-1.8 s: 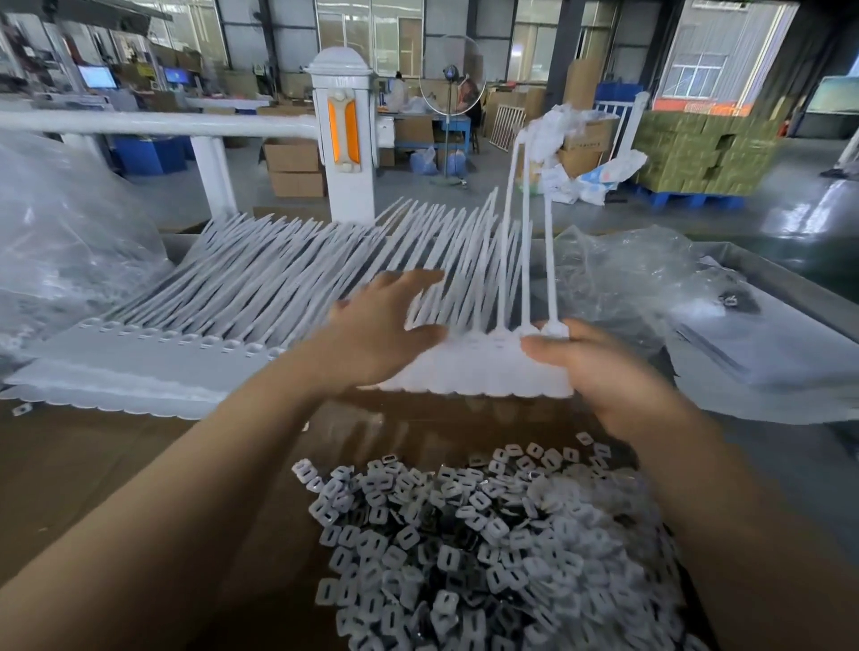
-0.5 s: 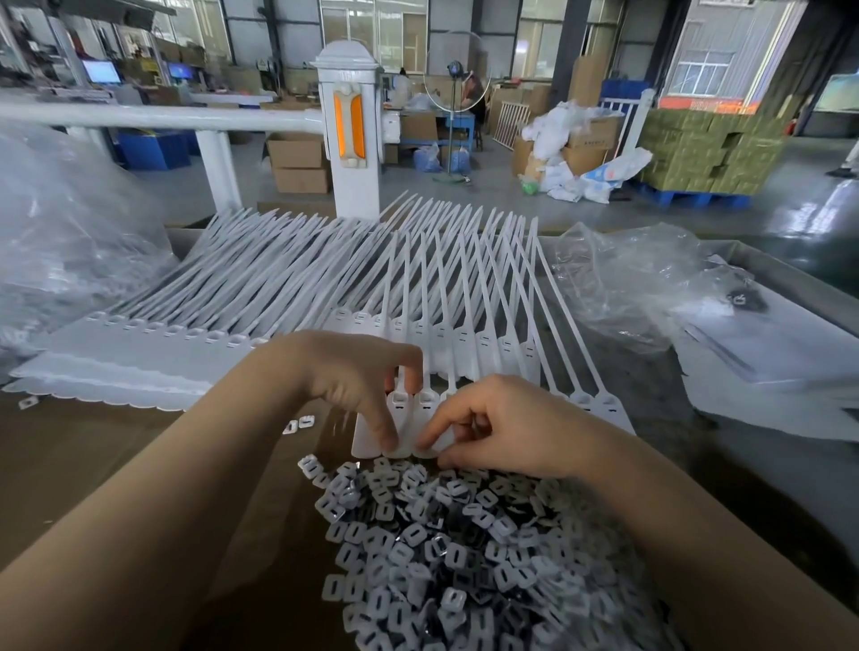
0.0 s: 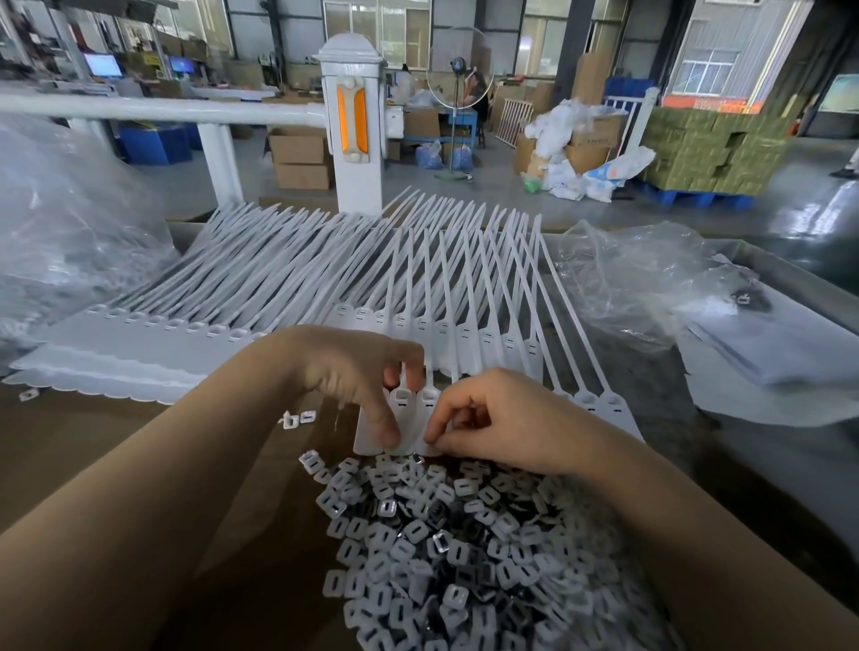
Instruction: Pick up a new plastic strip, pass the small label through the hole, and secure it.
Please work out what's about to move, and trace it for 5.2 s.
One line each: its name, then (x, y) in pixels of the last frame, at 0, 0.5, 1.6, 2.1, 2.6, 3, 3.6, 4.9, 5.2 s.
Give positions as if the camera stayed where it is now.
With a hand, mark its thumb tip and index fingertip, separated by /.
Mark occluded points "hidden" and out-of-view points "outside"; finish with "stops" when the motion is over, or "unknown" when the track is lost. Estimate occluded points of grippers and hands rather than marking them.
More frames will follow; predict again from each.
small metal locking clip: hidden hidden hidden hidden hidden (429, 410) (435, 402) (384, 404) (383, 403)
left hand: (398, 450)/(427, 393) (399, 453)/(429, 394) (398, 440)/(435, 390) (401, 443)/(415, 419) (403, 438)/(414, 417) (409, 418)/(414, 404) (436, 399)/(433, 405) (388, 398)/(386, 400) (387, 399)/(381, 399)
right hand: (428, 449)/(421, 445) (431, 482)/(411, 477) (427, 452)/(427, 445) (432, 486)/(422, 473) (420, 492)/(415, 488) (429, 415)/(426, 415) (435, 398)/(438, 376) (431, 400)/(431, 391) (429, 402)/(430, 390)

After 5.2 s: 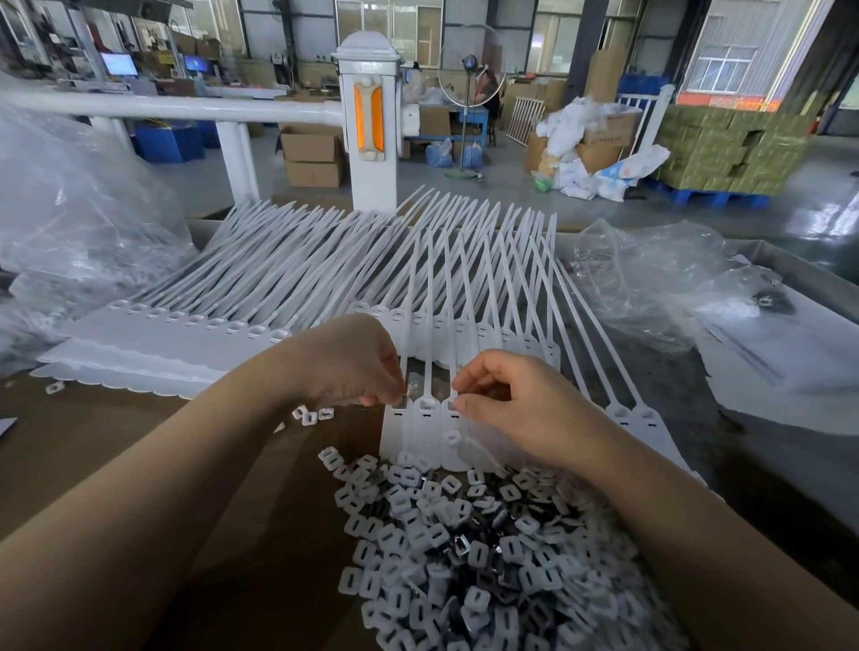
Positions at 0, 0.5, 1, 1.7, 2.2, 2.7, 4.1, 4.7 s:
small white slotted plastic cap: (452, 438) (452, 438) (452, 438) (453, 436) (455, 423) (455, 385) (406, 403) (403, 403)
left hand: (405, 397)/(399, 396) (405, 396)/(402, 399) (406, 406)/(403, 403) (410, 396)/(419, 396) (448, 416)/(446, 416) (459, 379)/(456, 393) (411, 401)/(396, 397) (409, 403)/(397, 396)
right hand: (448, 400)/(448, 389) (449, 400)/(450, 387) (450, 400)/(448, 387) (451, 428)/(450, 419) (454, 427)/(455, 420) (450, 390)/(460, 382) (451, 408)/(454, 398) (463, 517)/(452, 487)

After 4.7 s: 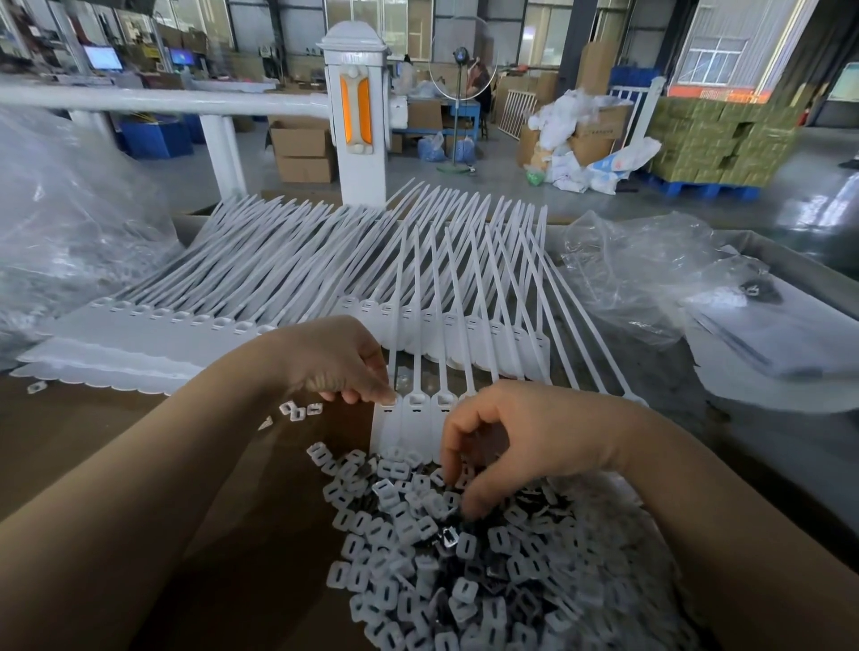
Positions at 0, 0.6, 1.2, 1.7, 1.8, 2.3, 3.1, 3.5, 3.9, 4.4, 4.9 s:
small metal locking clip: hidden hidden hidden (435, 427) (443, 413) (443, 423) (442, 415) (443, 410) (444, 412) (442, 404) (445, 389)
left hand: (397, 399)/(386, 392) (421, 418)/(421, 407) (420, 394)/(418, 391) (422, 387)/(419, 385) (426, 392)/(423, 392) (442, 423)/(439, 424) (443, 425)/(436, 423) (447, 425)/(440, 422) (443, 416)/(443, 413) (438, 414)/(441, 391) (439, 407)/(442, 381)
right hand: (450, 512)/(439, 481) (445, 537)/(436, 503) (446, 526)/(426, 506) (439, 438)/(445, 433) (448, 424)/(451, 419) (449, 429)/(449, 430) (445, 418)/(448, 420) (448, 418)/(452, 414) (447, 417)/(448, 416) (452, 409)/(449, 402) (449, 390)/(449, 396)

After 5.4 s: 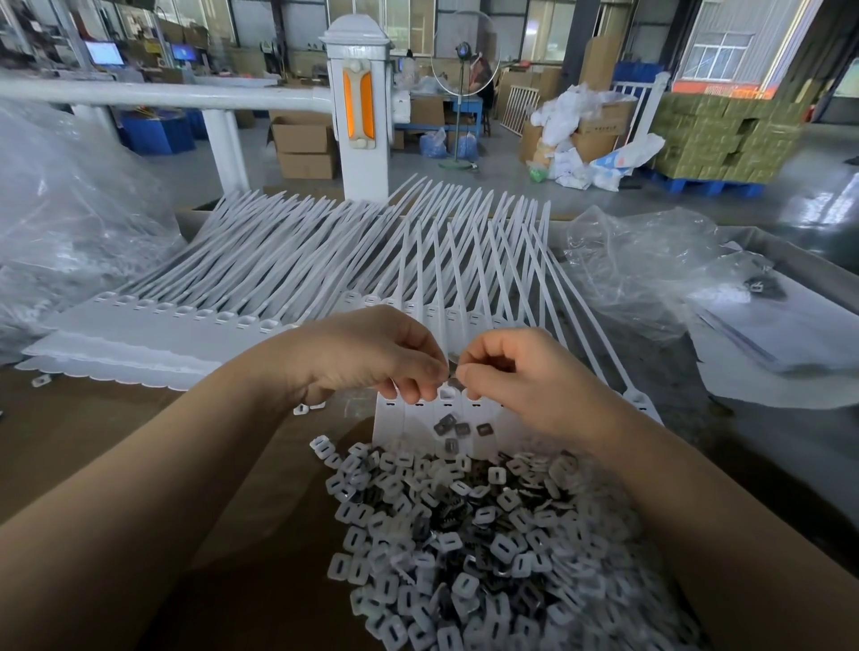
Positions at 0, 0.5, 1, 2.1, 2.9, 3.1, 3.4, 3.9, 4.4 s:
small metal locking clip: (452, 368) (451, 362) (419, 390) (419, 394) (419, 394) (419, 394) (419, 394) (419, 394) hidden
small white slotted plastic cap: hidden hidden hidden hidden (446, 432) (450, 377) (457, 360) (456, 362) (423, 378)
left hand: (445, 373)/(444, 382) (446, 369)/(443, 382) (426, 378)/(411, 390) (421, 379)/(415, 382) (436, 376)/(429, 379) (444, 371)/(438, 383) (457, 365)/(460, 383) (453, 367)/(448, 369) (423, 368)/(419, 374)
right hand: (455, 369)/(454, 381) (455, 359)/(450, 376) (453, 367)/(450, 370) (432, 483)/(409, 463) (441, 433)/(437, 425) (453, 380)/(446, 371) (460, 363)/(456, 355) (460, 361)/(458, 362) (456, 364)/(457, 367)

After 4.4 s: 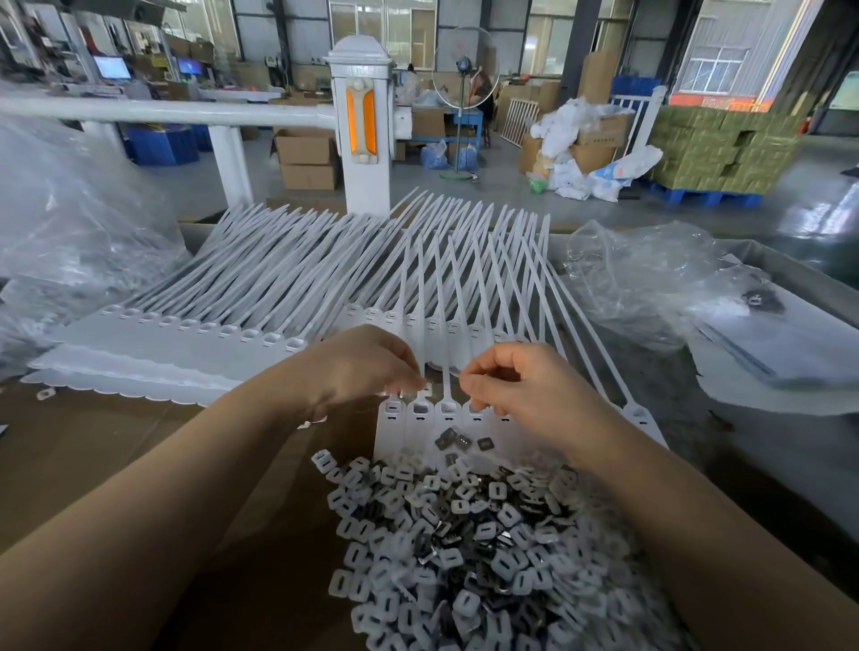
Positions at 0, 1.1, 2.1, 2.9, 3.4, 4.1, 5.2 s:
small metal locking clip: (446, 439) (446, 439) (447, 422) (454, 392) (453, 376) (457, 381) (450, 406)
left hand: (425, 382)/(421, 388) (430, 407)/(416, 399) (425, 386)/(416, 396) (448, 386)/(448, 408) (448, 372)/(445, 387) (456, 372)/(451, 386) (459, 403)/(437, 407)
right hand: (458, 379)/(458, 382) (449, 405)/(450, 403) (449, 424)/(448, 419) (458, 393)/(457, 387) (467, 375)/(460, 374) (462, 371)/(459, 380) (467, 360)/(467, 363)

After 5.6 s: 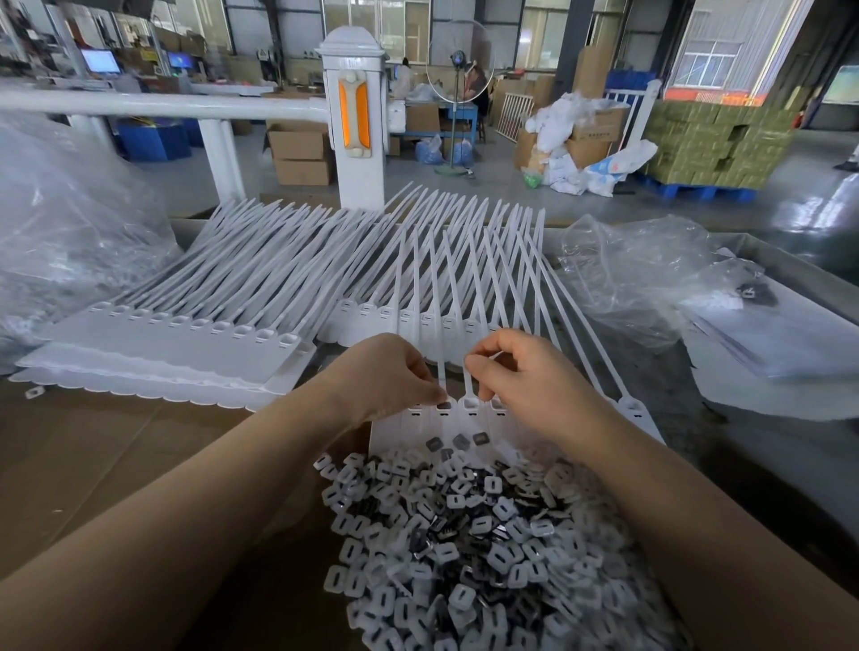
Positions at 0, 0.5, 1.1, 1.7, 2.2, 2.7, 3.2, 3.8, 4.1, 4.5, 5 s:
small white slotted plastic cap: hidden (495, 489) (457, 371) (462, 381) (460, 384) (446, 400) stops
small metal locking clip: (460, 442) (460, 442) (460, 442) (460, 442) (460, 442) (460, 442) (460, 442) (462, 437) (456, 368) (451, 376) (459, 367)
left hand: (451, 393)/(425, 399) (494, 486)/(513, 474) (448, 380)/(453, 377) (455, 388)/(467, 392) (454, 392)/(468, 393) (458, 401)/(435, 383) (464, 400)/(460, 391) (475, 425)/(464, 423) (441, 375)/(450, 382) (447, 377)/(447, 368) (462, 375)/(456, 382)
right hand: (462, 353)/(462, 357) (468, 349)/(467, 357) (466, 359)/(463, 365) (461, 361)/(461, 368) (462, 361)/(462, 366) (460, 361)/(460, 365) (467, 358)/(463, 364) (467, 358)/(463, 364) (462, 367)/(461, 366) (449, 377)/(449, 374) (459, 361)/(454, 368)

